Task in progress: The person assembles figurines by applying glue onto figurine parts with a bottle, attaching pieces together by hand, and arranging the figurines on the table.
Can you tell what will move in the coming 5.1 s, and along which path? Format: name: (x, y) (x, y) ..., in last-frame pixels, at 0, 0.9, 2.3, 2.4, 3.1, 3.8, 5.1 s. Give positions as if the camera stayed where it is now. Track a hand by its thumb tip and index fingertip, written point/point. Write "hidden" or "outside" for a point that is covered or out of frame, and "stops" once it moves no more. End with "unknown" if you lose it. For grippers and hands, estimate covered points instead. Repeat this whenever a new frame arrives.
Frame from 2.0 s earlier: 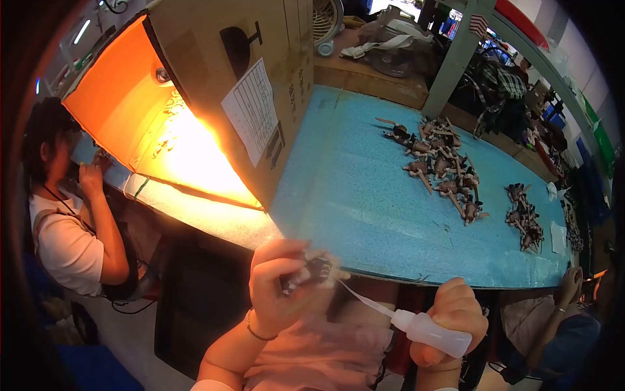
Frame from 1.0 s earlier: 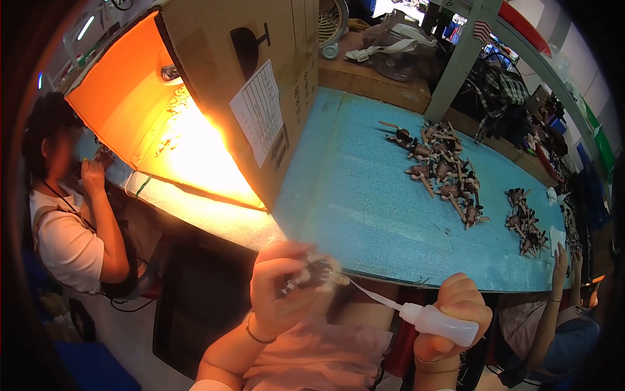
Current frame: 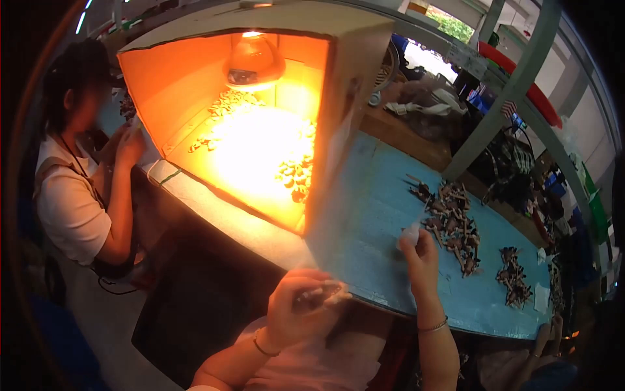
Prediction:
translucent glue bottle with long nozzle: (412, 236) (405, 223) stops
brown and black figurine: (320, 295) (214, 282) (370, 310) (370, 310) (362, 305) (356, 300) (371, 331)
small beige plastic piece: hidden hidden (387, 296) (387, 297) (378, 302) (373, 290) hidden
left hand: (333, 304)/(317, 286) (218, 289)/(215, 272) (364, 322)/(367, 302) (364, 323)/(367, 303) (368, 321)/(365, 299) (358, 306)/(354, 287) (381, 351)/(387, 302)
right hand: (408, 238)/(412, 230) (271, 181)/(278, 179) (396, 298)/(396, 291) (397, 299)/(397, 292) (392, 305)/(395, 298) (374, 313)/(387, 296) (361, 342)/(384, 308)

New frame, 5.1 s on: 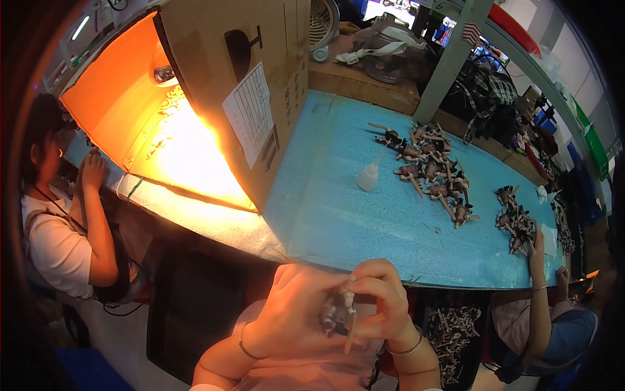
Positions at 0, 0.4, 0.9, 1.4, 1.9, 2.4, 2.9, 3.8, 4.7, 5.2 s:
translucent glue bottle with long nozzle: (368, 177) (368, 177) (368, 177) (368, 177) (368, 177) (384, 204) (463, 265) (449, 317) (458, 328) (453, 329)
brown and black figurine: (338, 312) (353, 292) (402, 301) (460, 335) hidden hidden hidden hidden hidden hidden
brown and black figurine: (460, 212) (460, 212) (460, 212) (458, 192) (368, 253) (290, 228) (331, 259) (339, 270) (336, 273) (334, 272)
left hand: (355, 333)/(344, 277) (360, 331)/(343, 265) (393, 320)/(403, 282) (462, 217)/(468, 209) (375, 262)/(378, 235) (301, 226)/(301, 215) (340, 268)/(329, 246) (335, 277)/(332, 274) (336, 279)/(321, 268) (340, 283)/(320, 265)
right hand: (334, 323)/(349, 283) (353, 318)/(350, 266) (396, 319)/(411, 286) (459, 337)/(476, 326) (401, 217)/(418, 191) (377, 212)/(383, 203) (465, 280)/(460, 253) (426, 359)/(445, 310) (442, 364)/(458, 319) (427, 376)/(448, 324)

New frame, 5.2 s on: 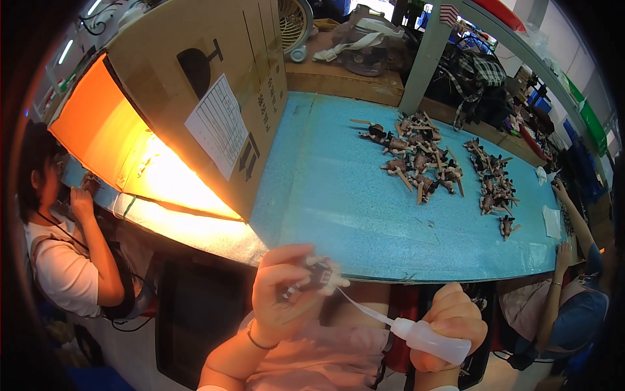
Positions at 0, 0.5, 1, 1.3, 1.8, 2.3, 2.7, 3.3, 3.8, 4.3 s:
translucent glue bottle with long nozzle: (432, 341) (439, 325) (436, 325) (437, 325) (425, 276) (348, 167) (344, 168) (339, 169) (333, 169) (333, 169)
brown and black figurine: (317, 278) (315, 277) (317, 278) (316, 280) (300, 273) (244, 281) (172, 283) (167, 294) (249, 286) (316, 296)
small beige plastic piece: hidden hidden hidden hidden hidden hidden hidden hidden (276, 261) (336, 272)
left hand: (326, 288)/(301, 272) (329, 291)/(298, 270) (326, 291)/(301, 272) (322, 291)/(299, 274) (310, 285)/(285, 269) (265, 293)/(236, 275) (182, 292)/(167, 279) (178, 297)/(159, 287) (249, 304)/(242, 276) (312, 316)/(311, 286)
right hand: (411, 385)/(437, 329) (418, 357)/(440, 307) (423, 367)/(442, 310) (422, 369)/(441, 311) (421, 284)/(436, 261) (337, 176)/(350, 161) (219, 236)/(218, 225) (213, 201)/(215, 197) (268, 266)/(280, 257) (341, 272)/(332, 258)

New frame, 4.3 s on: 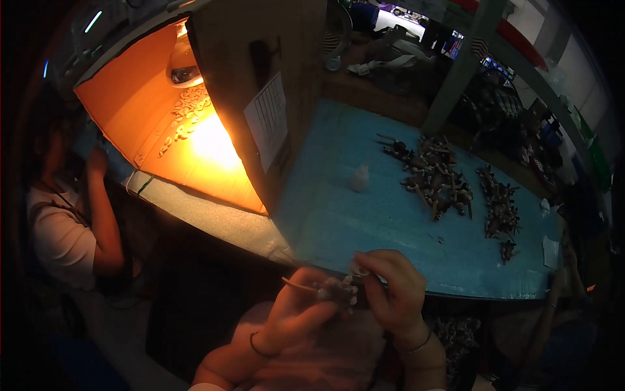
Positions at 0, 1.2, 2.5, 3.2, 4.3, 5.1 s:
brown and black figurine: (336, 292) (323, 285) (347, 272) (365, 295) (383, 300) (464, 340)
brown and black figurine: (438, 203) (438, 203) (438, 203) (438, 203) (438, 203) (429, 189)
small beige plastic piece: (359, 271) (337, 273) (353, 254) hidden hidden hidden
left hand: (331, 310)/(332, 283) (331, 298)/(317, 273) (341, 293)/(336, 262) (352, 287)/(353, 270) (377, 322)/(384, 278) (439, 222)/(435, 215)
right hand: (363, 272)/(358, 256) (353, 288)/(354, 277) (344, 284)/(365, 250) (344, 330)/(367, 263) (384, 322)/(387, 276) (459, 343)/(478, 330)

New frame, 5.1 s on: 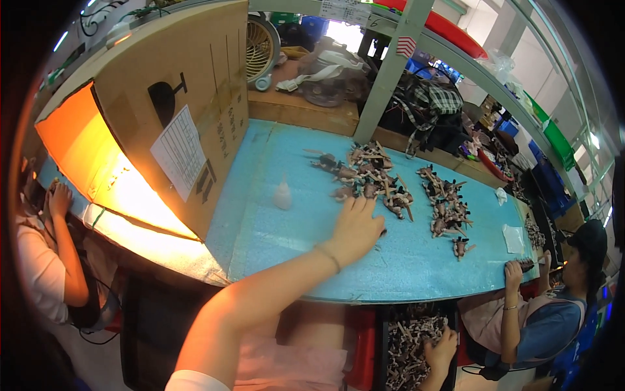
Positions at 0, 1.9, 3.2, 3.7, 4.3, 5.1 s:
translucent glue bottle with long nozzle: (282, 195) (358, 243) (357, 348) (356, 353) (362, 356) (362, 341)
brown and black figurine: (363, 197) (325, 235) (273, 295) (273, 296) (265, 293) (260, 294)
left hand: (378, 229)/(373, 223) (327, 247)/(315, 229) (275, 293)/(262, 294) (275, 294)/(261, 295) (271, 294)/(253, 288) (274, 297)/(250, 284)
right hand: (428, 343)/(447, 327) (360, 241)/(356, 233) (340, 376)/(370, 341) (341, 388)/(369, 343) (343, 390)/(373, 344) (345, 374)/(371, 330)

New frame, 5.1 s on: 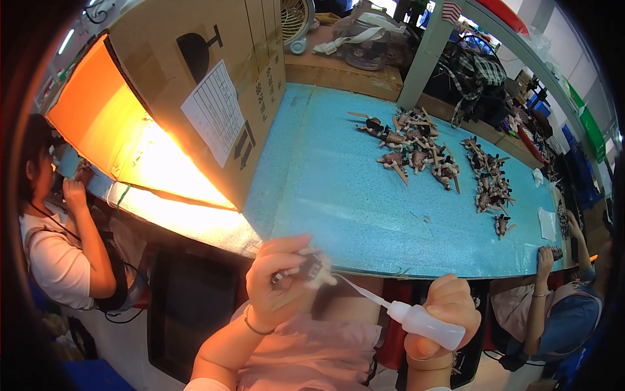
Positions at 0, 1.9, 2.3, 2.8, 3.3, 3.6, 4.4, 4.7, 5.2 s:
translucent glue bottle with long nozzle: (427, 326) hidden hidden (352, 169) stops
brown and black figurine: (307, 270) (183, 269) (165, 279) (212, 272) (240, 287) (253, 282) (274, 271) (312, 283) (314, 289)
small beige plastic piece: hidden hidden hidden (205, 245) (239, 278) (251, 271) (273, 261) hidden hidden
left hand: (319, 272)/(294, 259) (193, 272)/(183, 259) (170, 281)/(166, 268) (212, 287)/(206, 269) (230, 301)/(240, 277) (257, 298)/(241, 274) (280, 281)/(266, 264) (284, 279)/(287, 258) (319, 310)/(302, 260)
right hand: (400, 361)/(428, 311) (225, 240)/(217, 224) (223, 147)/(228, 148) (212, 244)/(206, 237) (257, 277)/(244, 268) (275, 283)/(260, 268) (285, 284)/(279, 256) (313, 317)/(315, 256) (316, 317)/(320, 256)

